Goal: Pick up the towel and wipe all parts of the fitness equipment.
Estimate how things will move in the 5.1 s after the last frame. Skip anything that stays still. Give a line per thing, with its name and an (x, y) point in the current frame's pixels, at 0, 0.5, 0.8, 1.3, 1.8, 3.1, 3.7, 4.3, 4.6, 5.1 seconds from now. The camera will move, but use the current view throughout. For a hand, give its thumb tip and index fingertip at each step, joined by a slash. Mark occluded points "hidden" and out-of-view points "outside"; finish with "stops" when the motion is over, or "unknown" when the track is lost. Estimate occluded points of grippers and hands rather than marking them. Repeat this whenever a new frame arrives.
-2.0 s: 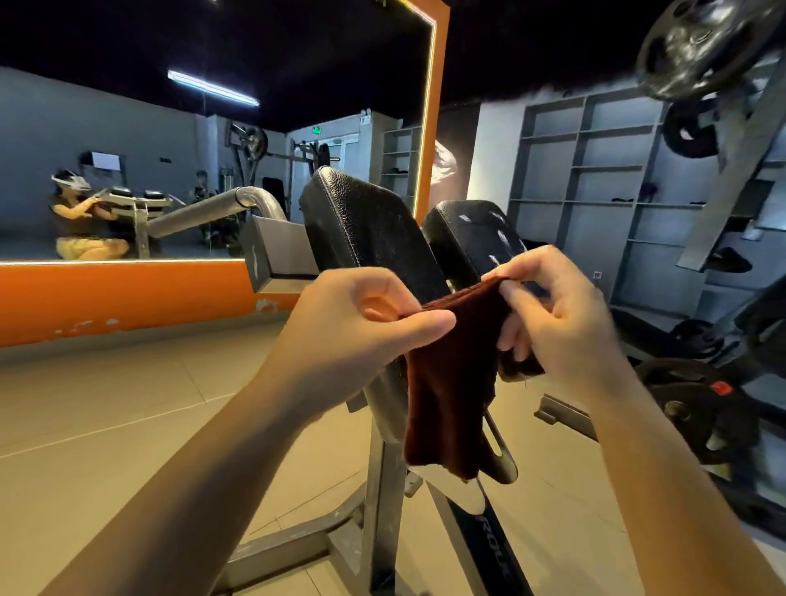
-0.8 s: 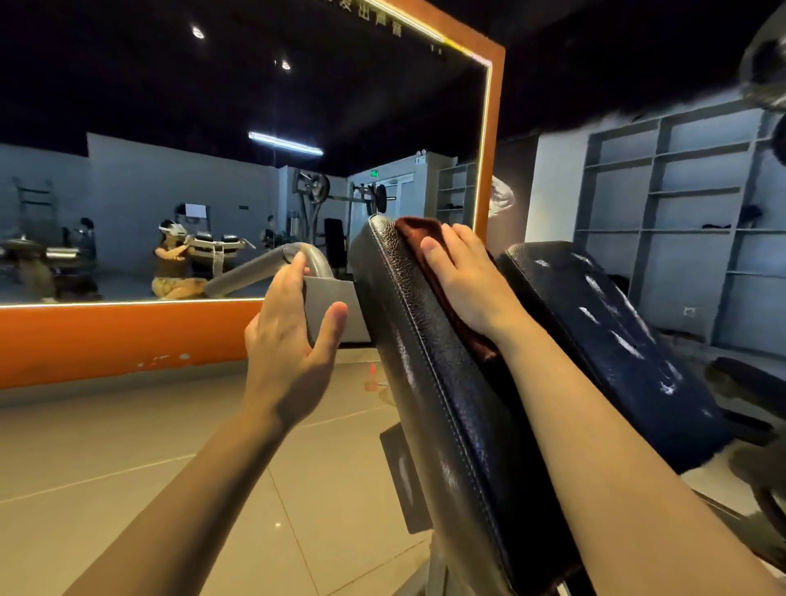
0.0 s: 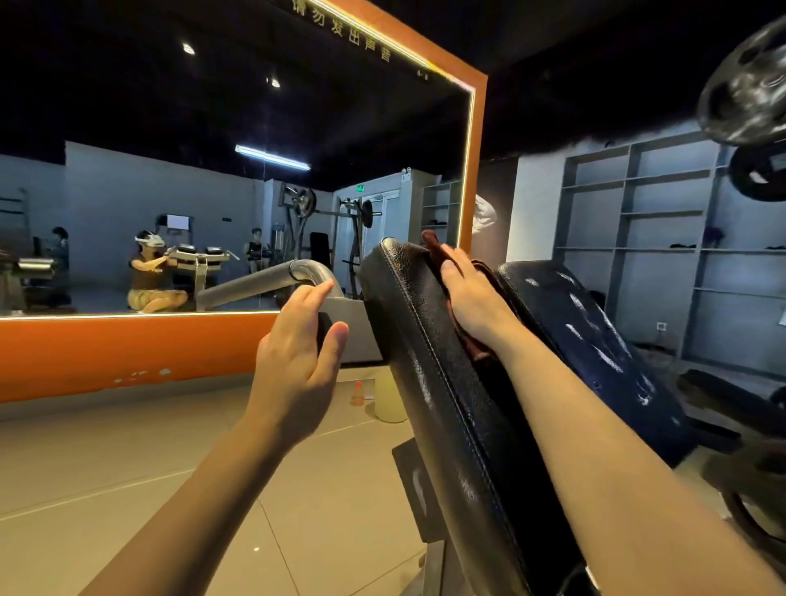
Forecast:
dark reddish-brown towel: (459, 289) (435, 414) (386, 317) (431, 398) (400, 327) (442, 442) (425, 413) (395, 324) (443, 432) (393, 332)
left hand: (344, 317)/(329, 276) (353, 384)/(307, 283) (351, 391)/(309, 286) (344, 394)/(311, 296) (346, 388)/(308, 294) (349, 393)/(311, 300) (335, 391)/(307, 297) (353, 383)/(308, 290) (344, 388)/(303, 291) (343, 386)/(308, 295)
right hand: (444, 254)/(437, 240) (404, 395)/(402, 330) (358, 319)/(359, 269) (418, 437)/(418, 381) (382, 358)/(382, 312) (429, 488)/(418, 441) (412, 455)/(406, 442) (390, 349)/(392, 343) (431, 470)/(426, 453) (391, 354)/(386, 346)

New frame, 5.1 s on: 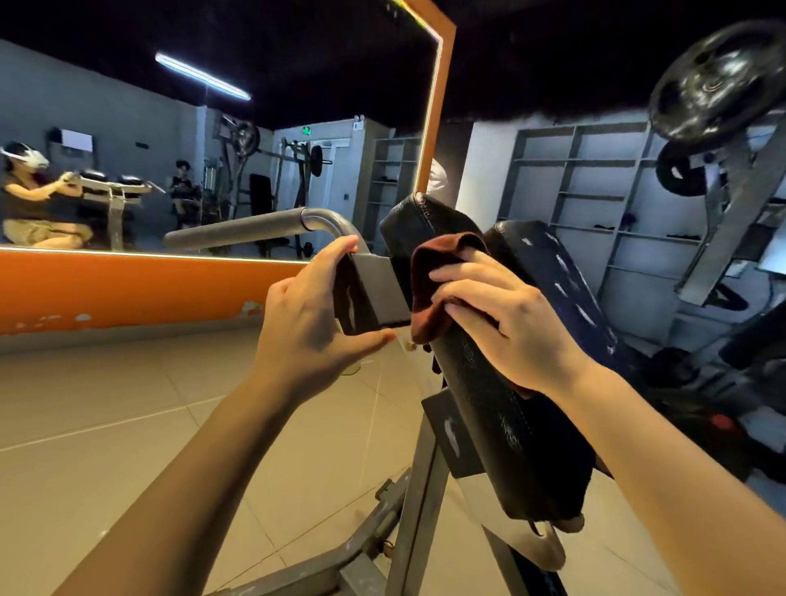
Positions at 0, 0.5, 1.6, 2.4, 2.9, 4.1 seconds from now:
dark reddish-brown towel: (446, 283) (551, 354) (479, 331) (498, 354) (495, 353) (457, 208)
left hand: (405, 332)/(358, 241) (448, 418)/(443, 363) (539, 515)/(453, 373) (529, 504)/(449, 372) (529, 502)/(447, 371) (494, 382)/(487, 317)
right hand: (448, 303)/(433, 297) (551, 338)/(538, 313) (475, 340)/(470, 326) (500, 385)/(484, 375) (493, 384)/(480, 375) (469, 205)/(459, 195)

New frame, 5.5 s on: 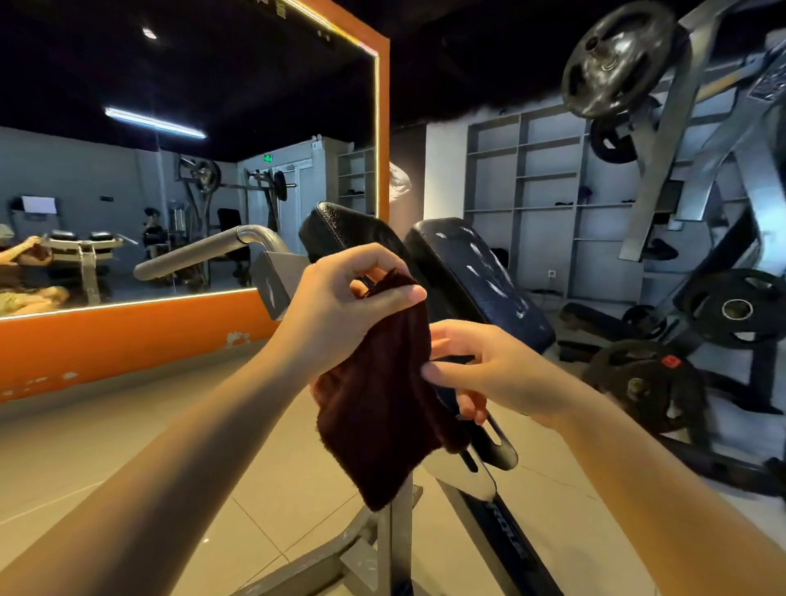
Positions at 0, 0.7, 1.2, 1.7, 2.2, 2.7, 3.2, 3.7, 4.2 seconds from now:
dark reddish-brown towel: (383, 393) (427, 403) (415, 348) (405, 316) (405, 315) (410, 269) (368, 216) (339, 235) (355, 269)
left hand: (426, 285)/(417, 280) (443, 313)/(429, 310) (356, 307)/(319, 281) (318, 312)/(286, 233) (315, 309)/(282, 238) (318, 312)/(286, 246) (330, 305)/(282, 228) (320, 302)/(280, 230) (306, 313)/(272, 244)
right hand: (414, 365)/(401, 335) (448, 386)/(445, 379) (401, 323)/(433, 298) (385, 275)/(392, 253) (376, 317)/(421, 286) (397, 252)/(397, 258) (357, 206)/(351, 215) (318, 231)/(319, 195) (337, 274)/(337, 234)

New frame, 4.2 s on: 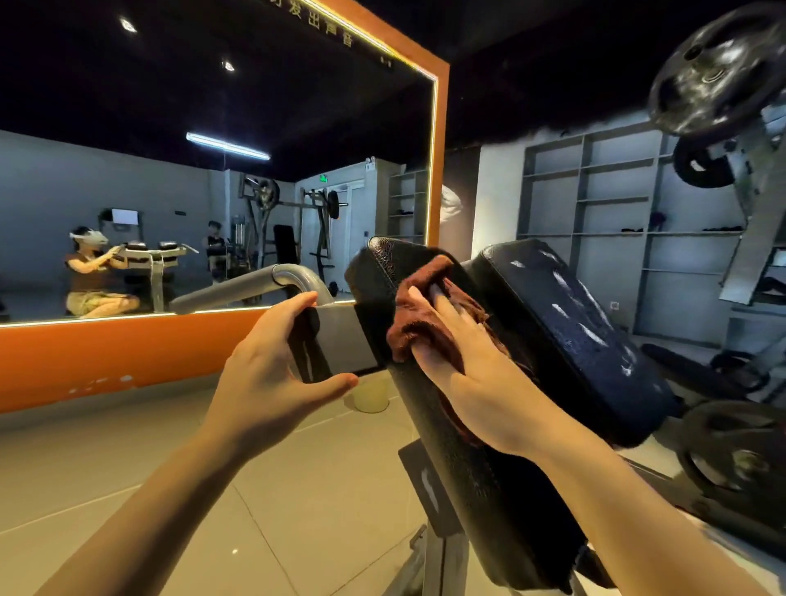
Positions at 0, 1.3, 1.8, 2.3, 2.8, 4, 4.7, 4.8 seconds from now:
dark reddish-brown towel: (436, 326) (525, 397) (434, 253) (489, 351) (441, 395) (425, 261) (549, 460) (482, 390)
left hand: (365, 380)/(327, 283) (366, 380)/(335, 310) (368, 368)/(338, 296) (367, 382)/(321, 286) (361, 381)/(319, 284) (376, 362)/(339, 267) (437, 460)/(438, 413) (426, 456)/(439, 419)
right hand: (411, 332)/(413, 277) (508, 413)/(505, 363) (421, 247)/(418, 248) (472, 341)/(458, 317) (422, 439)/(436, 342) (418, 255)/(416, 248) (534, 466)/(517, 412) (462, 400)/(448, 340)

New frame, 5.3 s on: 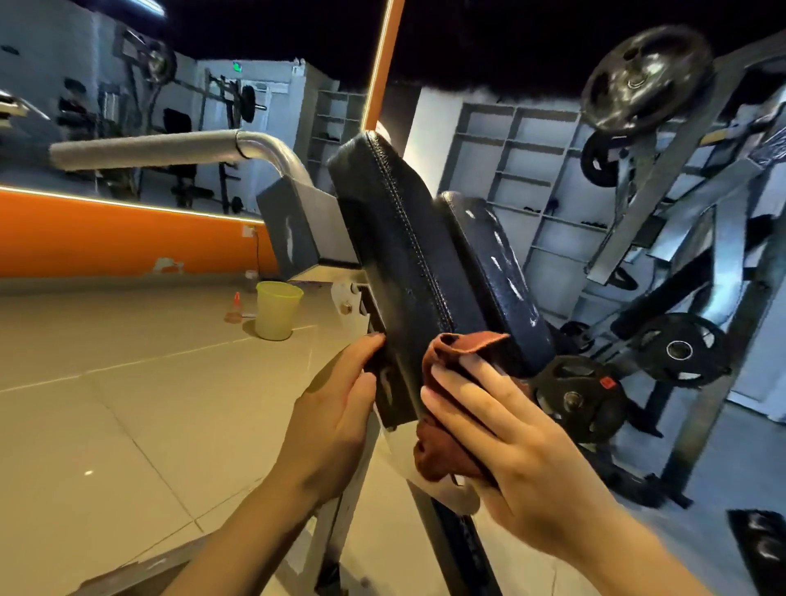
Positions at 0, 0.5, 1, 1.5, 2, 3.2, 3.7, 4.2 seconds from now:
dark reddish-brown towel: (457, 403) (389, 258) (371, 224) (410, 297) (347, 164) (449, 440) (409, 348) (540, 529)
left hand: (370, 372)/(392, 336) (363, 380)/(364, 327) (327, 261)/(299, 177) (329, 272)/(317, 207) (323, 278)/(312, 224) (370, 398)/(361, 334) (374, 397)/(383, 343) (400, 485)/(435, 430)
right hand: (447, 465)/(422, 385) (385, 309)/(362, 263) (382, 255)/(353, 230) (414, 344)/(379, 301) (336, 201)/(323, 181) (448, 492)/(415, 430) (399, 397)/(386, 340) (517, 566)/(522, 494)

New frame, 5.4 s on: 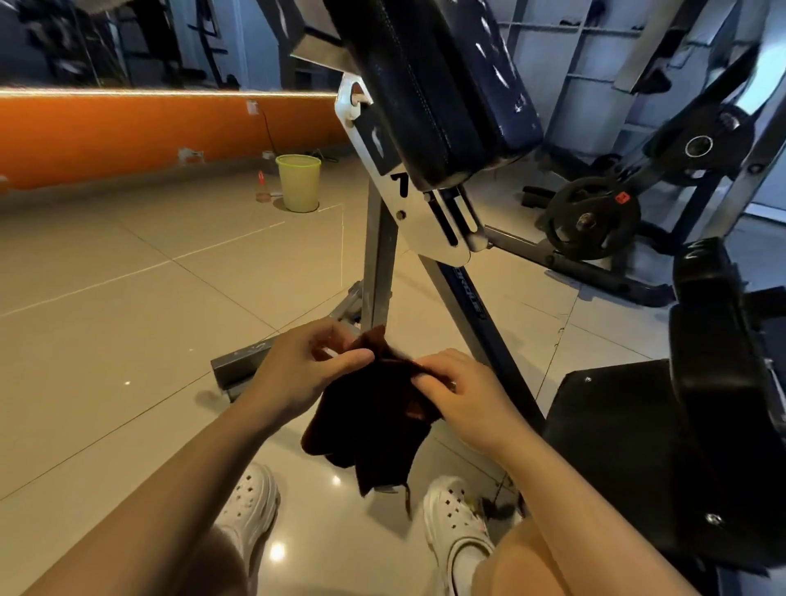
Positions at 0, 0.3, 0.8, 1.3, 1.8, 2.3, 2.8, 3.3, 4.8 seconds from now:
dark reddish-brown towel: (371, 412) (373, 464) (347, 348) (353, 178) (369, 138) (355, 122) (367, 157) (368, 158) (261, 39)
left hand: (370, 346)/(359, 348) (355, 396)/(368, 380) (355, 297)/(349, 281) (300, 133)/(289, 112) (393, 142)/(370, 118) (371, 124)/(354, 95) (389, 169)/(372, 138) (387, 167)/(364, 138) (291, 26)/outside
right hand: (412, 372)/(396, 364) (402, 405)/(397, 396) (381, 329)/(385, 304) (351, 96)/(357, 108) (375, 68)/(371, 41) (383, 78)/(375, 35) (386, 74)/(379, 33) (399, 117)/(390, 74) (356, 55)/outside

